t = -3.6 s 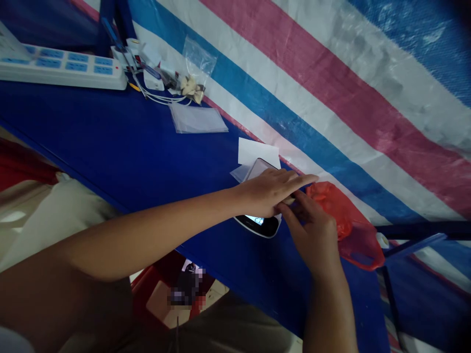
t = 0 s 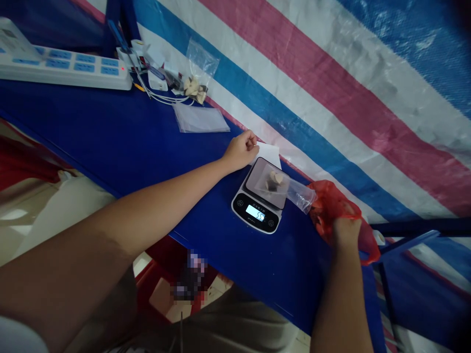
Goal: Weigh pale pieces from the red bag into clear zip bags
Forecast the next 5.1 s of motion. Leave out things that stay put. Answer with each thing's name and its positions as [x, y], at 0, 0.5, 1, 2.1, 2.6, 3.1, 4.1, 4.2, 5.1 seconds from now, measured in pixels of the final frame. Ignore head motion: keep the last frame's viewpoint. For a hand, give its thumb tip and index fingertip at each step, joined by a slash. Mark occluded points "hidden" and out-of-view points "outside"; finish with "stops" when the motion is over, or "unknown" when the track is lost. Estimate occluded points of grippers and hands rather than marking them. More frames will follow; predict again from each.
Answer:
red plastic bag: hidden hidden [340, 212] [339, 210] [343, 211] [343, 214] [351, 219] stops
handful of pale pieces: hidden hidden hidden hidden hidden hidden [317, 209] [316, 210] [304, 204]
left hand: [256, 149]/[254, 146] [260, 146]/[243, 152] [259, 149]/[244, 152] [257, 152]/[245, 152] [257, 152]/[245, 153] [256, 151]/[245, 152] [267, 156]/[265, 155] [267, 156]/[266, 155] [278, 188]/[288, 185]

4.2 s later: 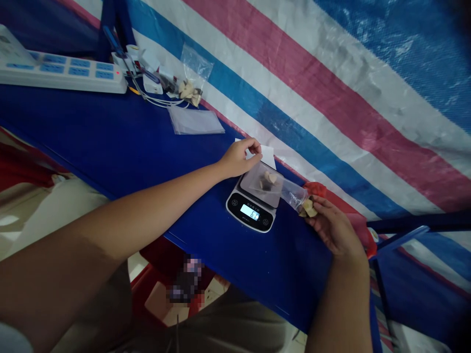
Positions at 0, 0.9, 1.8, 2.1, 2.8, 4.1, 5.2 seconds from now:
clear zip bag: [277, 187] [280, 193] [271, 185] [271, 185] [273, 184] [273, 184] [291, 196]
handful of pale pieces: [309, 208] [297, 203] [277, 187] [277, 187] [281, 184] [304, 207] [317, 217]
left hand: [261, 156]/[259, 156] [271, 188]/[281, 185] [259, 147]/[259, 146] [251, 136]/[237, 140] [263, 169]/[266, 167] [270, 176]/[277, 165] [277, 198]/[288, 194]
right hand: [313, 203]/[311, 197] [305, 199]/[302, 197] [303, 191]/[309, 203] [301, 193]/[319, 211] [289, 192]/[289, 188] [302, 199]/[308, 195] [308, 205]/[304, 196]

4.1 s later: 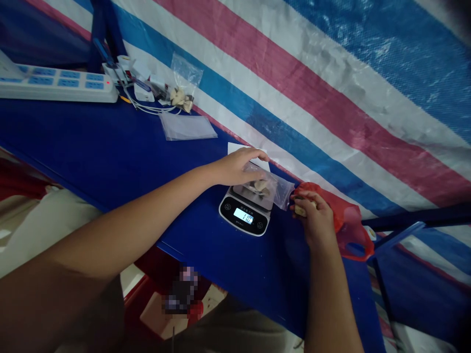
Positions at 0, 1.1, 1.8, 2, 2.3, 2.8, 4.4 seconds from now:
clear zip bag: [266, 186] [284, 198] [281, 196] [284, 198] [284, 198] [282, 198] [262, 192]
handful of pale pieces: [299, 209] [312, 218] [310, 232] [321, 233] [316, 229] [317, 221] [299, 214]
left hand: [262, 179]/[270, 168] [269, 200]/[281, 196] [289, 198]/[290, 188] [291, 203]/[290, 194] [290, 200]/[295, 196] [288, 199]/[289, 196] [246, 147]/[244, 154]
right hand: [296, 200]/[302, 196] [301, 206]/[297, 198] [297, 220]/[294, 218] [309, 218]/[302, 212] [309, 213]/[296, 207] [315, 201]/[300, 202] [295, 204]/[297, 206]

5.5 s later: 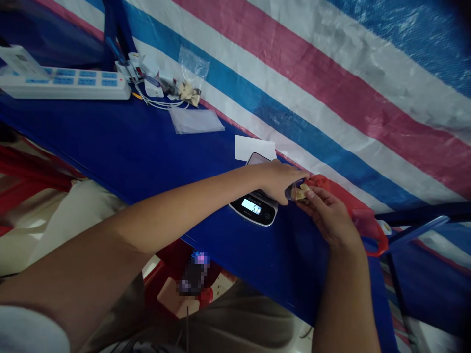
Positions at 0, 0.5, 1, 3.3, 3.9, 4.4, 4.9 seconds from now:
clear zip bag: [291, 189] [257, 169] [275, 181] [271, 178] [278, 182] [287, 174] [312, 166]
handful of pale pieces: [300, 193] [293, 190] [287, 188] [275, 181] [298, 182] [307, 185] [320, 199]
left hand: [285, 203]/[307, 184] [292, 199]/[319, 187] [250, 133]/[248, 137] [270, 172]/[270, 164] [280, 172]/[283, 156] [292, 173]/[295, 165] [321, 163]/[324, 155]
right hand: [306, 191]/[304, 190] [291, 192]/[289, 186] [314, 187]/[312, 192] [276, 190]/[281, 176] [301, 189]/[309, 188] [315, 190]/[320, 192] [329, 188]/[321, 187]

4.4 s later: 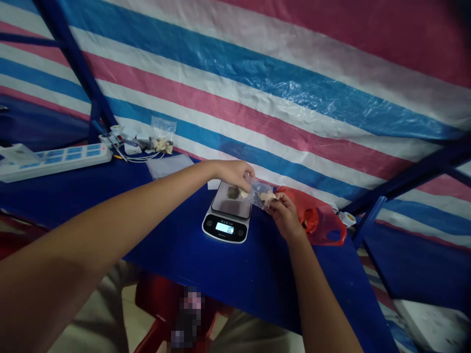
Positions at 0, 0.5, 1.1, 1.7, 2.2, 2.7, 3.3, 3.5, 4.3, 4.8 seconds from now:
clear zip bag: [250, 193] [264, 183] [273, 186] [266, 190] [260, 175] [262, 191] [263, 205] [263, 204] [260, 199] [233, 197]
handful of pale pieces: [268, 198] [279, 208] [281, 214] [277, 213] [284, 204] [282, 200] [283, 202] [284, 198] [284, 199] [270, 213]
left hand: [248, 192]/[253, 185] [266, 180]/[267, 173] [268, 190]/[270, 184] [266, 198]/[275, 188] [272, 166]/[274, 155] [283, 182]/[280, 185] [301, 197]/[288, 186] [296, 186]/[294, 177] [275, 179]/[277, 173] [235, 204]/[242, 173]
right hand: [271, 201]/[278, 201] [280, 198]/[276, 197] [280, 209]/[274, 190] [275, 206]/[272, 191] [288, 197]/[284, 194] [285, 197]/[284, 197] [286, 196]/[285, 197] [286, 196]/[284, 197] [285, 198]/[283, 197] [265, 207]/[265, 206]

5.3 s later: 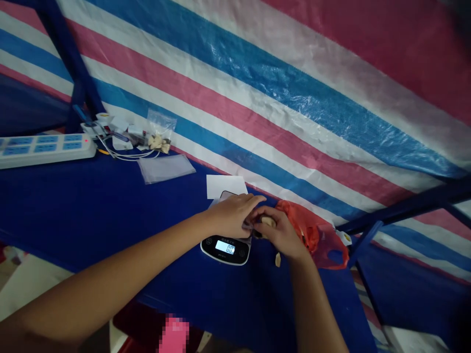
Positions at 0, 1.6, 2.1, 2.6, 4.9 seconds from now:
handful of pale pieces: [267, 223] [248, 220] stops
left hand: [251, 230]/[266, 201] [214, 171]/[208, 181] [215, 174]/[208, 184] stops

